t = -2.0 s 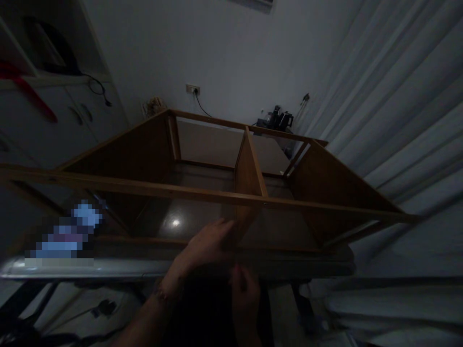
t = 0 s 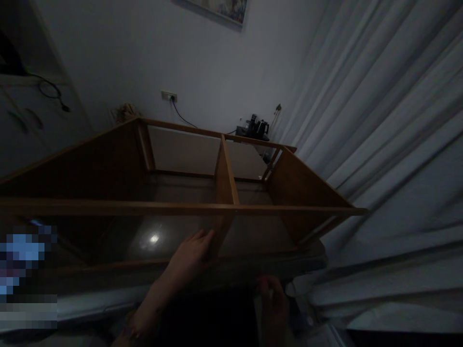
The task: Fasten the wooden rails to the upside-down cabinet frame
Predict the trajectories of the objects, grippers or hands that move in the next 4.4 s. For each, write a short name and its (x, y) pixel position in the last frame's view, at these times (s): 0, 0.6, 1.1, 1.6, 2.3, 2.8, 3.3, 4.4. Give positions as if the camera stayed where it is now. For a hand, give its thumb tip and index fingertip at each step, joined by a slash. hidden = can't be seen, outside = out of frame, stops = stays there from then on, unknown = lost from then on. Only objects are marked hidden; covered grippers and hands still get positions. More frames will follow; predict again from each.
red-handled screwdriver: (265, 286) (263, 254) (262, 231) (280, 274) (272, 214) hidden hidden (349, 257)
left hand: (213, 258)/(216, 234) (204, 262)/(207, 257) unknown
right hand: (262, 279)/(258, 283) (264, 226)/(262, 230) (264, 229)/(261, 234) (279, 282)/(271, 277) (279, 213)/(265, 212) unknown

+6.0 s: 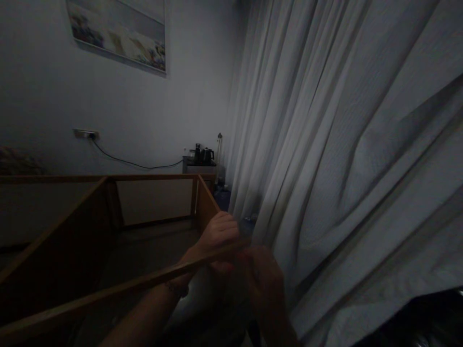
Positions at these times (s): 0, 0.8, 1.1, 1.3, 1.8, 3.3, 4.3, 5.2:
red-handled screwdriver: (245, 254) hidden hidden hidden (263, 247) (259, 264) (254, 275) (252, 272)
left hand: (230, 274)/(234, 246) (243, 245)/(236, 245) (249, 245)/(241, 243) (249, 248)/(242, 245) stops
right hand: (243, 255)/(238, 260) (234, 249)/(241, 235) unknown

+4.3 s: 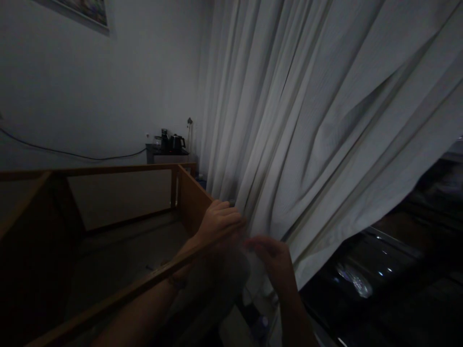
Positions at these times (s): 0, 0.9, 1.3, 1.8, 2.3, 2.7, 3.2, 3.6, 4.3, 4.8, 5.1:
right hand: (251, 242)/(243, 245) (256, 248)/(241, 241) (262, 238)/(255, 229) (253, 250)/(253, 250) (253, 236)/(251, 257) (253, 254)/(248, 246) (257, 242)/(251, 244) (259, 240)/(253, 238) (254, 237)/(242, 265) (252, 255)/(249, 244) (260, 233)/(251, 235)

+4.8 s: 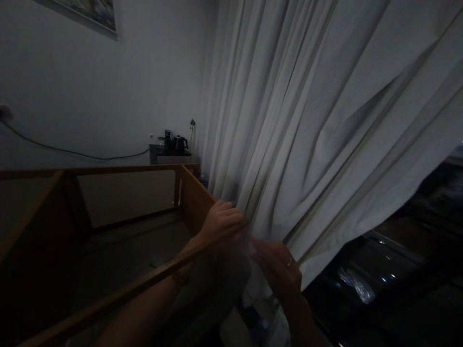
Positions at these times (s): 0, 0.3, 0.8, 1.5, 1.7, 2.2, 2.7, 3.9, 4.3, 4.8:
right hand: (254, 254)/(251, 244) (262, 233)/(253, 235) (258, 248)/(255, 244) (254, 243)/(252, 264) (255, 235)/(245, 270) (254, 245)/(252, 245) (259, 242)/(244, 257) (256, 242)/(242, 249) (258, 237)/(252, 251) (258, 240)/(250, 244)

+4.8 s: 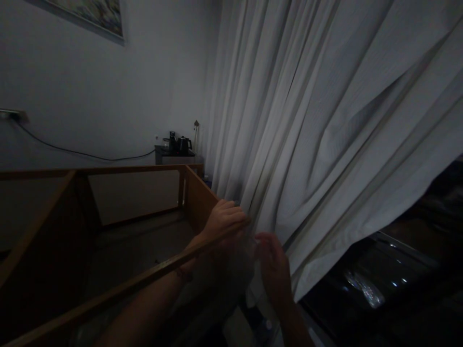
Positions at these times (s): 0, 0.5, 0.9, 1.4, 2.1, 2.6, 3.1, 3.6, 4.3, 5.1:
right hand: (260, 239)/(253, 242) (259, 237)/(242, 256) (264, 237)/(250, 254) (253, 241)/(253, 260) (257, 236)/(254, 261) (259, 242)/(252, 228) (258, 240)/(247, 235) (259, 244)/(255, 239) (258, 242)/(251, 241) (261, 239)/(253, 248)

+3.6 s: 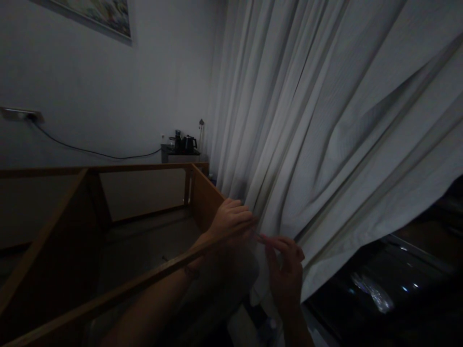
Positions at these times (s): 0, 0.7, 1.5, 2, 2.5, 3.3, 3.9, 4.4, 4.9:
right hand: (266, 244)/(262, 240) (265, 242)/(258, 241) (268, 240)/(260, 248) (260, 250)/(249, 244) (265, 245)/(262, 239) (278, 238)/(260, 252) (273, 242)/(253, 233) (263, 248)/(249, 236) (264, 245)/(260, 241)

